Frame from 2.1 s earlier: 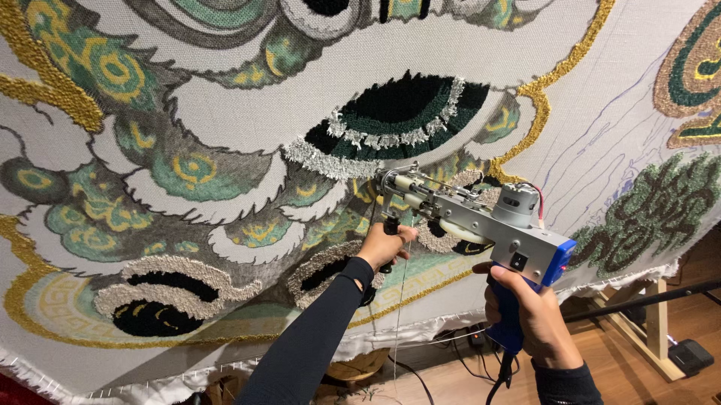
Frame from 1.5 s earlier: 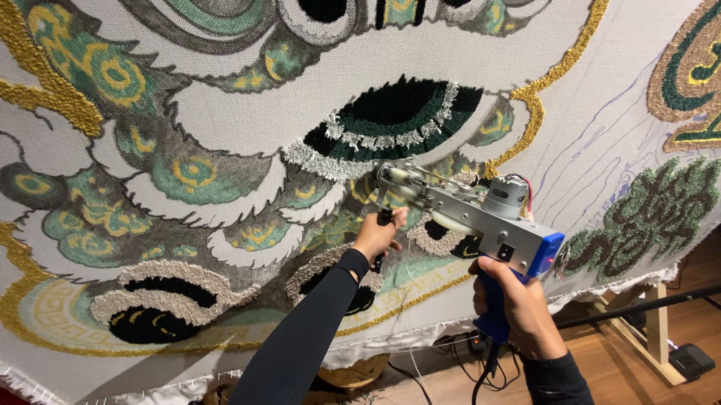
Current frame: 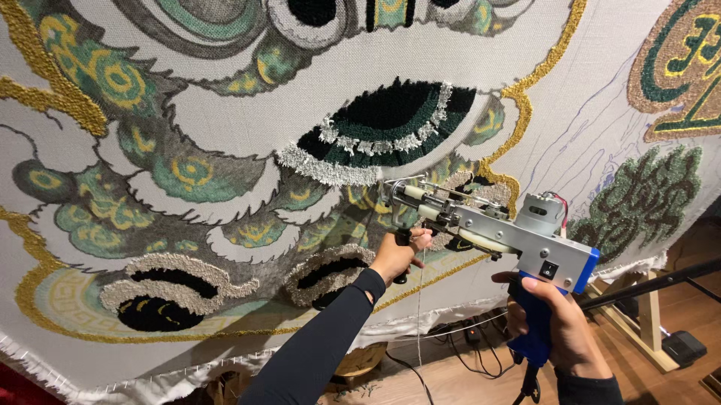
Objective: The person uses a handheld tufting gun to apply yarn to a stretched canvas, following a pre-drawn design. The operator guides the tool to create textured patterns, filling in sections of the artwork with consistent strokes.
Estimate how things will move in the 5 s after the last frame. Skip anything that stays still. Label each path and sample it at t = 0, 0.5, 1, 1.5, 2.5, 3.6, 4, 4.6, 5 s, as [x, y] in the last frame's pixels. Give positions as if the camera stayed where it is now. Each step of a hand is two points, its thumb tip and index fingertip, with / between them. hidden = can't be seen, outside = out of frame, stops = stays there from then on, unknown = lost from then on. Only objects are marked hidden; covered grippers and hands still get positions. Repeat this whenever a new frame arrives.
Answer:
silver and blue tufting gun: [509, 236] [498, 231] [477, 221] [475, 225] [477, 212] [532, 222] [516, 233] [503, 231] [500, 229]
white yarn strand: [419, 309] [415, 304] [404, 297] [400, 300] [447, 278] [448, 304] [438, 309] [431, 306] [429, 305]
left hand: [427, 237]/[430, 232] [421, 231]/[423, 226] [406, 220]/[410, 216] [403, 225]/[405, 225] [403, 204]/[401, 195] [440, 225]/[440, 225] [432, 234]/[435, 231] [424, 234]/[428, 230] [421, 233]/[424, 232]
right hand: [529, 281]/[498, 278] [513, 271]/[485, 271] [479, 259]/[478, 270] [473, 262]/[467, 267] [472, 247]/[466, 259] [554, 272]/[516, 264] [533, 277]/[500, 272] [520, 272]/[489, 272] [517, 272]/[486, 271]

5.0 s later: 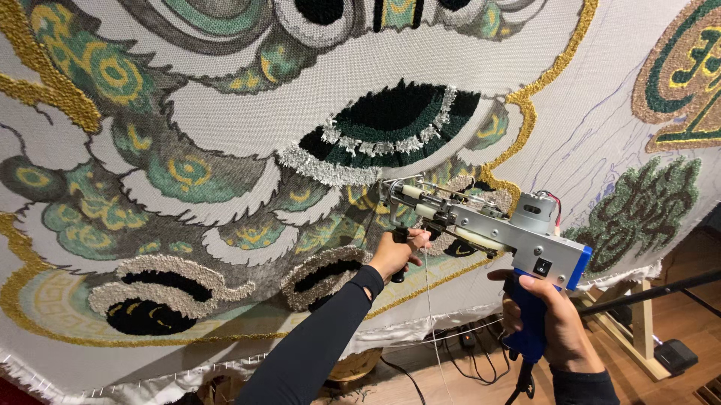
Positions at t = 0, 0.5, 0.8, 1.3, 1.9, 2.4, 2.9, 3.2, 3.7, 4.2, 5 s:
silver and blue tufting gun: [507, 234] [525, 241] [519, 240] [516, 235] [487, 226] [481, 221] [486, 217] [492, 218] [533, 234] [538, 241] [538, 239]
white yarn strand: [431, 309] [433, 313] [433, 313] [432, 310] [428, 301] [431, 293] [471, 242] [467, 244] [487, 309] [495, 317] [483, 323]
left hand: [425, 236]/[427, 235] [434, 244]/[433, 244] [431, 245]/[432, 245] [429, 240]/[429, 243] [412, 222]/[414, 220] [407, 215]/[410, 214] [409, 205]/[411, 201] [415, 210]/[413, 205] [448, 224]/[451, 228] [453, 234]/[458, 235] [456, 247]/[454, 247]
right hand: [526, 280]/[492, 277] [546, 289]/[511, 281] [541, 287]/[504, 282] [537, 282]/[502, 278] [493, 268]/[489, 283] [484, 259]/[476, 270] [488, 253]/[475, 264] [495, 259]/[483, 269] [556, 284]/[522, 279] [560, 292]/[547, 308] [569, 290]/[542, 298]

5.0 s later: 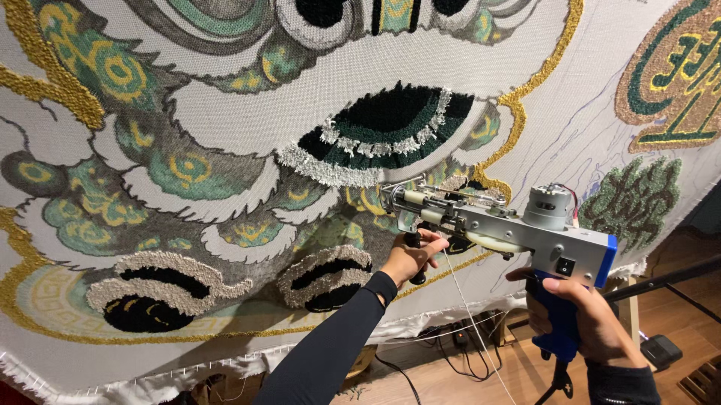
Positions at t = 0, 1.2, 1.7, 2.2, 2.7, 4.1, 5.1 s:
silver and blue tufting gun: [520, 234] [461, 154] [416, 188] [396, 202] [454, 227] [499, 246] [476, 232]
white yarn strand: [471, 315] [472, 314] [540, 152] [405, 285] [377, 335] [391, 311] [388, 302]
left hand: [444, 243]/[443, 244] [372, 205]/[381, 201] [340, 237]/[350, 233] [316, 250]/[329, 247] [361, 251]/[372, 252] [392, 242]/[383, 248] [378, 224]/[370, 232]
right hand: [549, 280]/[525, 289] [573, 371]/[580, 389] [642, 11]/[591, 9] [487, 166]/[471, 150] [498, 251]/[478, 261] [499, 281]/[500, 291] [468, 264]/[472, 273]

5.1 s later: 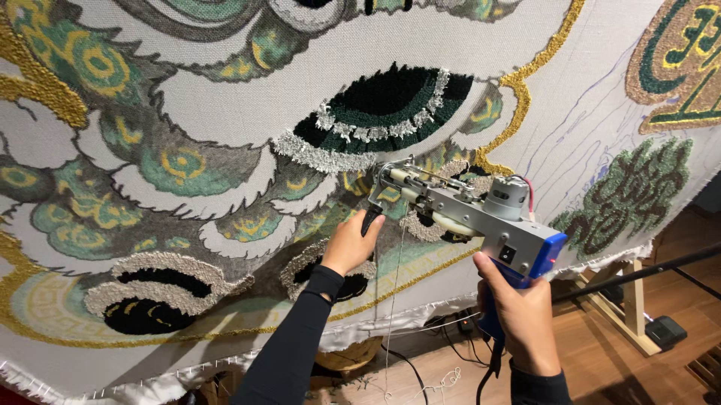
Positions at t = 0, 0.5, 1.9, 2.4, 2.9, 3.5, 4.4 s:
silver and blue tufting gun: [487, 225] [471, 218] [481, 210] [522, 226] [540, 231] [516, 231] [484, 217]
white yarn strand: [394, 298] [386, 289] [407, 282] [410, 298] [426, 302] [406, 303] [396, 299]
left hand: [382, 218]/[374, 225] [371, 205]/[360, 211] [380, 201]/[370, 207] [434, 219]/[436, 213] [442, 225]/[441, 220] [430, 233]/[428, 236] [413, 219]/[410, 222]
right hand: [480, 260]/[484, 268] [461, 250]/[465, 254] [474, 240]/[475, 247] [531, 267]/[525, 271] [553, 275]/[538, 279] [526, 270]/[518, 277] [482, 253]/[484, 258]

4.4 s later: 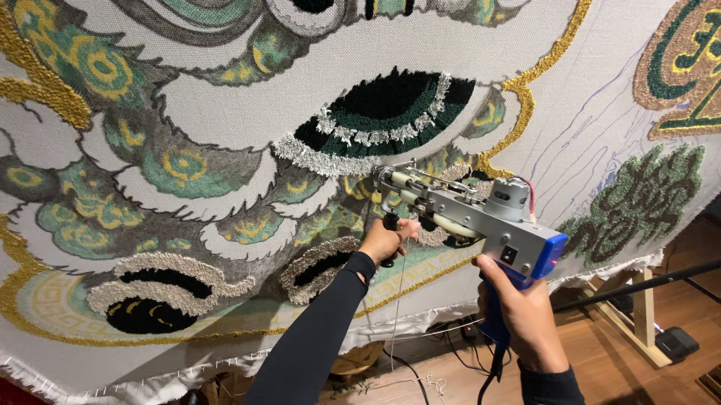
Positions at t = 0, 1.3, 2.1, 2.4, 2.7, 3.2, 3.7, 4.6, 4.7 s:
silver and blue tufting gun: [487, 225] [485, 218] [511, 222] [548, 232] [548, 238] [529, 240] [520, 235] [473, 224] [473, 224]
white yarn strand: [398, 306] [399, 297] [402, 301] [416, 305] [428, 311] [412, 311] [413, 311] [397, 299] [397, 298]
left hand: [415, 226]/[413, 229] [403, 204]/[400, 206] [424, 214]/[415, 197] [443, 223]/[450, 224] [445, 231]/[447, 225] [433, 240]/[438, 239] [431, 236]/[429, 237] [388, 214]/[380, 229] [389, 210]/[381, 225]
right hand: [483, 262]/[485, 266] [475, 252]/[473, 262] [514, 259]/[509, 265] [559, 274]/[544, 281] [561, 280]/[550, 289] [542, 279]/[532, 288] [530, 274]/[511, 282] [465, 259]/[467, 265] [465, 258]/[466, 266]

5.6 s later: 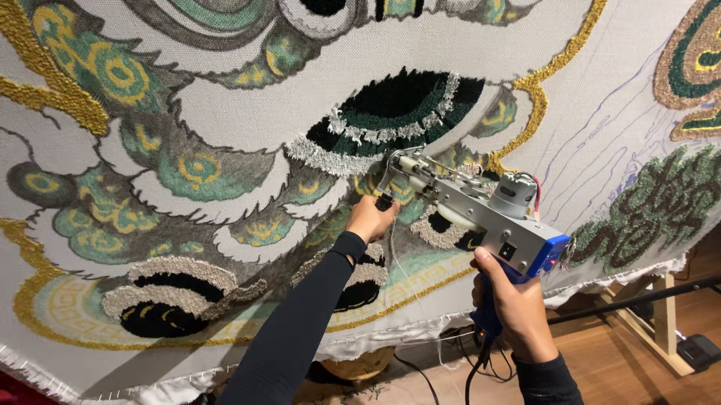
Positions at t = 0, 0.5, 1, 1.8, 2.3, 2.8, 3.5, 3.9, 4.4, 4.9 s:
silver and blue tufting gun: [490, 224] [509, 222] [564, 240] [534, 239] [506, 230] [486, 229] [492, 226] [495, 222] [504, 222] [563, 236]
white yarn strand: [411, 290] [417, 299] [445, 313] [429, 314] [413, 307] [413, 308] [417, 301] [453, 297] [445, 300] [459, 311]
left hand: [399, 204]/[391, 218] [421, 216]/[419, 197] [455, 231]/[457, 234] [438, 239]/[444, 238] [426, 225]/[426, 221] [405, 220]/[406, 211] [418, 213]/[407, 208] [417, 209]/[404, 206] [428, 206]/[414, 198] [455, 226]/[459, 226]
right hand: [479, 255]/[479, 264] [508, 258]/[505, 264] [575, 282]/[559, 290] [545, 278]/[528, 286] [509, 268]/[503, 273] [483, 262]/[485, 269] [485, 259]/[484, 268] [486, 254]/[485, 264] [501, 254]/[499, 259] [575, 280]/[556, 286]

